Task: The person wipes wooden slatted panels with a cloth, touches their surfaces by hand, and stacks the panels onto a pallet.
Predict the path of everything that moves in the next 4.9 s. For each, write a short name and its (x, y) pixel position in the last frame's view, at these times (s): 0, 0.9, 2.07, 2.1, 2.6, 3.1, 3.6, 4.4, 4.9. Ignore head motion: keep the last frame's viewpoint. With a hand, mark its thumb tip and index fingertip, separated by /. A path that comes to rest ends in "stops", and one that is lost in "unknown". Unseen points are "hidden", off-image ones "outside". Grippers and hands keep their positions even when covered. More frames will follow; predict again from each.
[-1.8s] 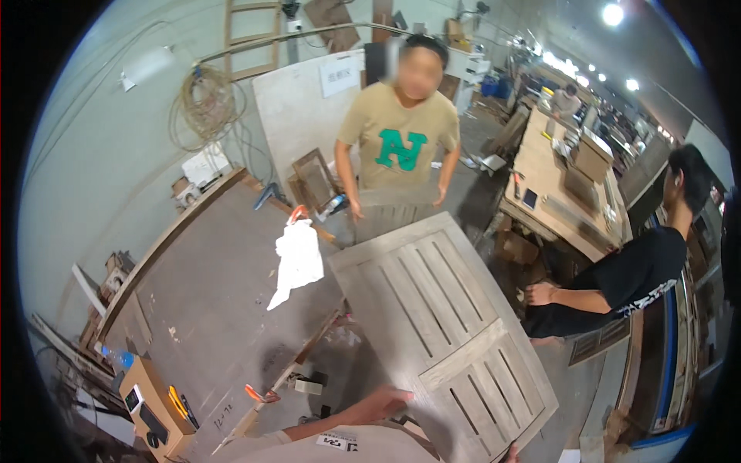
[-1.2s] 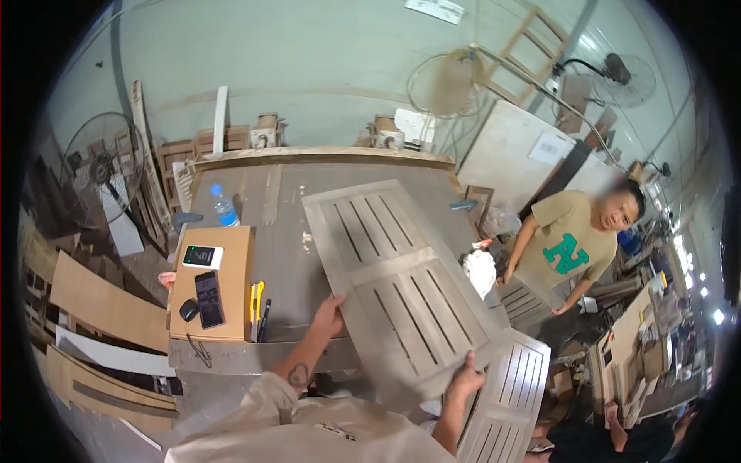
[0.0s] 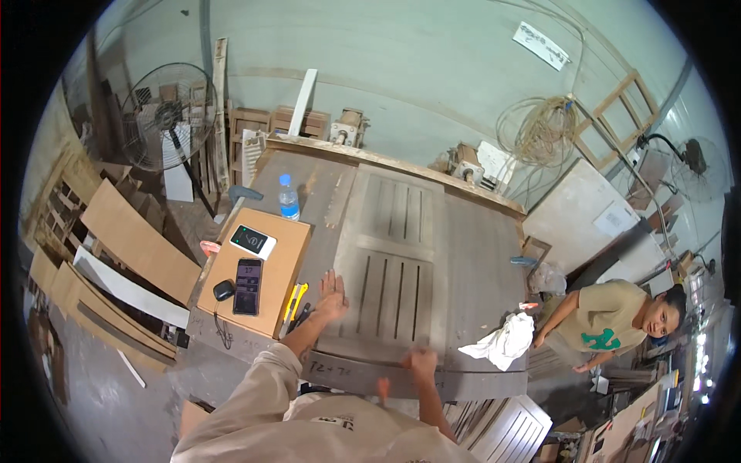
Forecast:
small dark sanding pad: hidden (436, 329) (432, 334) (434, 334) (444, 296) (442, 253) (443, 248) hidden hidden
left hand: (344, 301)/(336, 277) (330, 291)/(318, 270) (328, 292)/(320, 269) (328, 291)/(321, 268) (344, 260)/(332, 240) (355, 220)/(333, 207) stops
right hand: (408, 350)/(417, 344) (415, 337)/(438, 326) (416, 341)/(436, 333) (416, 341)/(435, 334) (434, 301)/(447, 298) (424, 259)/(445, 250) (431, 247)/(450, 244) unknown

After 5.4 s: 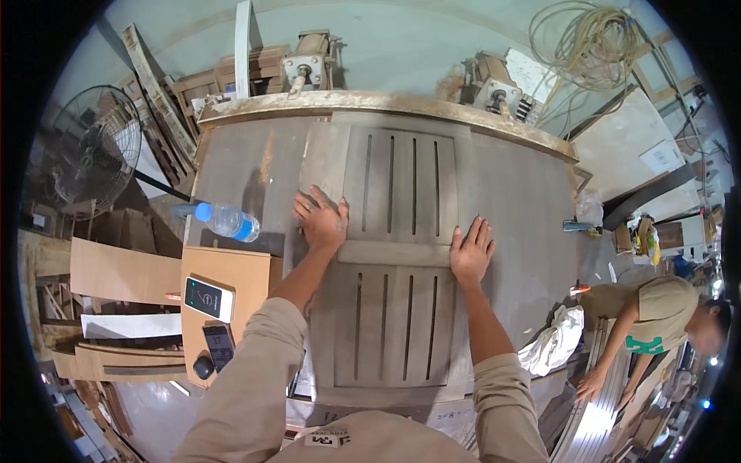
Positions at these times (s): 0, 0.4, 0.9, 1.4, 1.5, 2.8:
white cloth: (556, 343) (556, 343) (559, 335) (553, 339) (551, 334) (420, 198)
left hand: (342, 204)/(312, 188) (339, 206)/(309, 190) (332, 197)/(311, 185) (329, 196)/(309, 186) (328, 196)/(308, 185) (339, 205)/(317, 191)
right hand: (460, 232)/(483, 220) (458, 232)/(481, 220) (530, 339)/(549, 345) (521, 354)/(527, 351) (531, 345)/(538, 340) (354, 135)/(352, 133)

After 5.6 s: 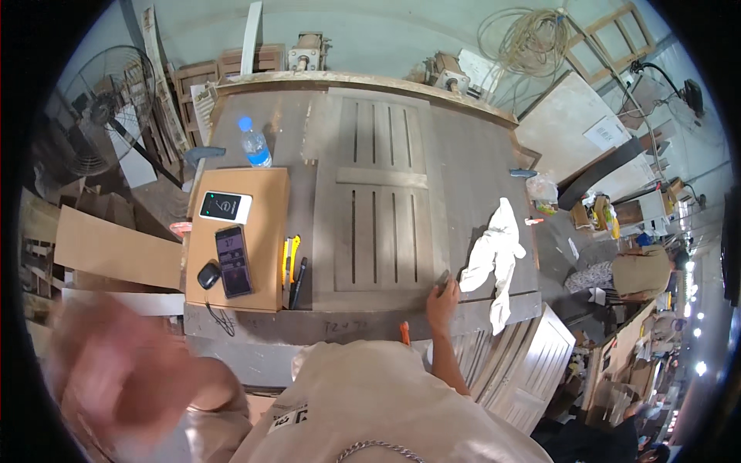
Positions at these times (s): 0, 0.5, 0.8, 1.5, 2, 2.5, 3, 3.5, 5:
slatted wooden panel: (382, 185) (391, 187) (402, 187) (433, 282) (431, 270) (437, 237) (452, 234) (448, 238) (407, 230)
white cloth: (496, 257) (496, 257) (496, 257) (496, 257) (496, 257) (500, 259) (492, 299) (477, 314) (454, 303)
small dark sanding pad: (443, 281) (445, 286) (466, 283) (448, 298) (434, 309) hidden hidden hidden (388, 301)
left hand: (162, 285)/(177, 269) (346, 286)/(322, 275) (340, 267)/(327, 280) (385, 307)/(350, 323) (397, 288)/(406, 238) (405, 293)/(409, 222) (425, 301)/(412, 222) (423, 307)/(404, 220) (411, 259)/(408, 190)
right hand: (443, 291)/(457, 279) (437, 289)/(457, 279) (466, 285)/(481, 280) (395, 356)/(389, 357) (434, 313)/(441, 308) (471, 280)/(474, 276) (544, 274)/(548, 269) (448, 296)/(441, 291) (388, 299)/(388, 297)

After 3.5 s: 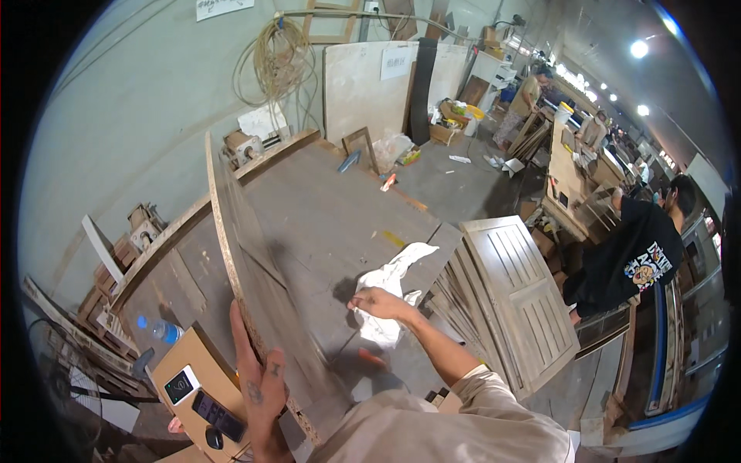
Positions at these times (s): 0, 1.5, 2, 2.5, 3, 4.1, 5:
slatted wooden panel: (261, 289) (246, 307) (248, 307) (247, 306) (257, 309) (273, 284) (339, 233)
white cloth: (384, 295) (347, 310) stops
small dark sanding pad: hidden (331, 348) (323, 332) (315, 318) (313, 309) hidden hidden
left hand: (283, 348)/(234, 305) (263, 322)/(228, 281) (261, 323)/(227, 284) (258, 322)/(223, 282) (258, 324)/(227, 284) (243, 305)/(257, 289) (311, 316)/(327, 316)
right hand: (359, 304)/(353, 305) (328, 347)/(328, 346) (325, 339)/(322, 336) (318, 326)/(315, 325) (315, 313)/(316, 309) (344, 238)/(340, 232) (403, 250)/(399, 220)

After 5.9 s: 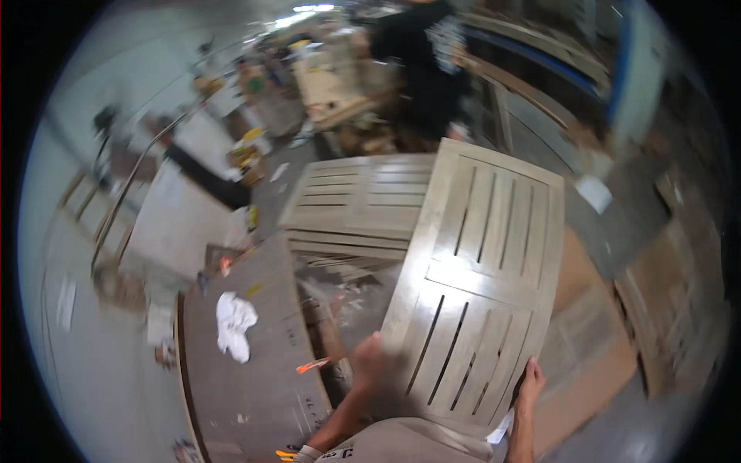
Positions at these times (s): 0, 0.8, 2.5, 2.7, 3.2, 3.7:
slatted wooden panel: (480, 289) (557, 354) hidden hidden hidden hidden
slatted wooden panel: (359, 194) (359, 194) (370, 196) (371, 207) (394, 210) (320, 296)
small dark sanding pad: hidden hidden (414, 236) (420, 250) hidden hidden
left hand: (374, 337)/(374, 352) (517, 338)/(505, 343) (387, 375)/(391, 375) (380, 293)/(388, 298) (433, 262)/(425, 245) (339, 335)/(332, 329)
right hand: (533, 359)/(522, 370) (559, 405)/(550, 411) (419, 238)/(414, 219) (427, 254)/(425, 237) (480, 205)/(490, 202) (389, 205)/(391, 213)

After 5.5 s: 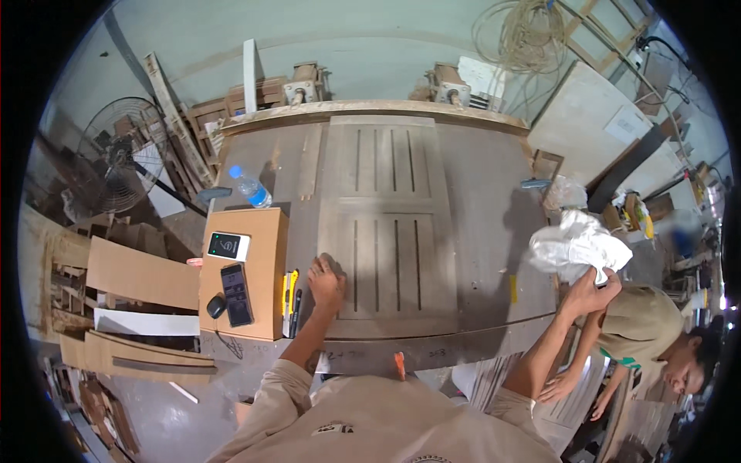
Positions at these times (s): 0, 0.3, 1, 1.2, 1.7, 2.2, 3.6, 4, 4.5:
white cloth: (577, 245) (507, 241) stops
small dark sanding pad: hidden hidden (446, 287) (453, 286) (439, 205) (443, 192) hidden hidden hidden
left hand: (340, 278)/(321, 256) (336, 281)/(317, 261) (335, 299)/(315, 277) (336, 294)/(322, 273) (333, 188)/(310, 177) stops
right hand: (595, 269)/(605, 271) (487, 284)/(498, 272) (439, 299)/(454, 277) (447, 295)/(461, 275) (431, 207)/(447, 197) (429, 200)/(439, 189) (427, 195)/(440, 181) unknown

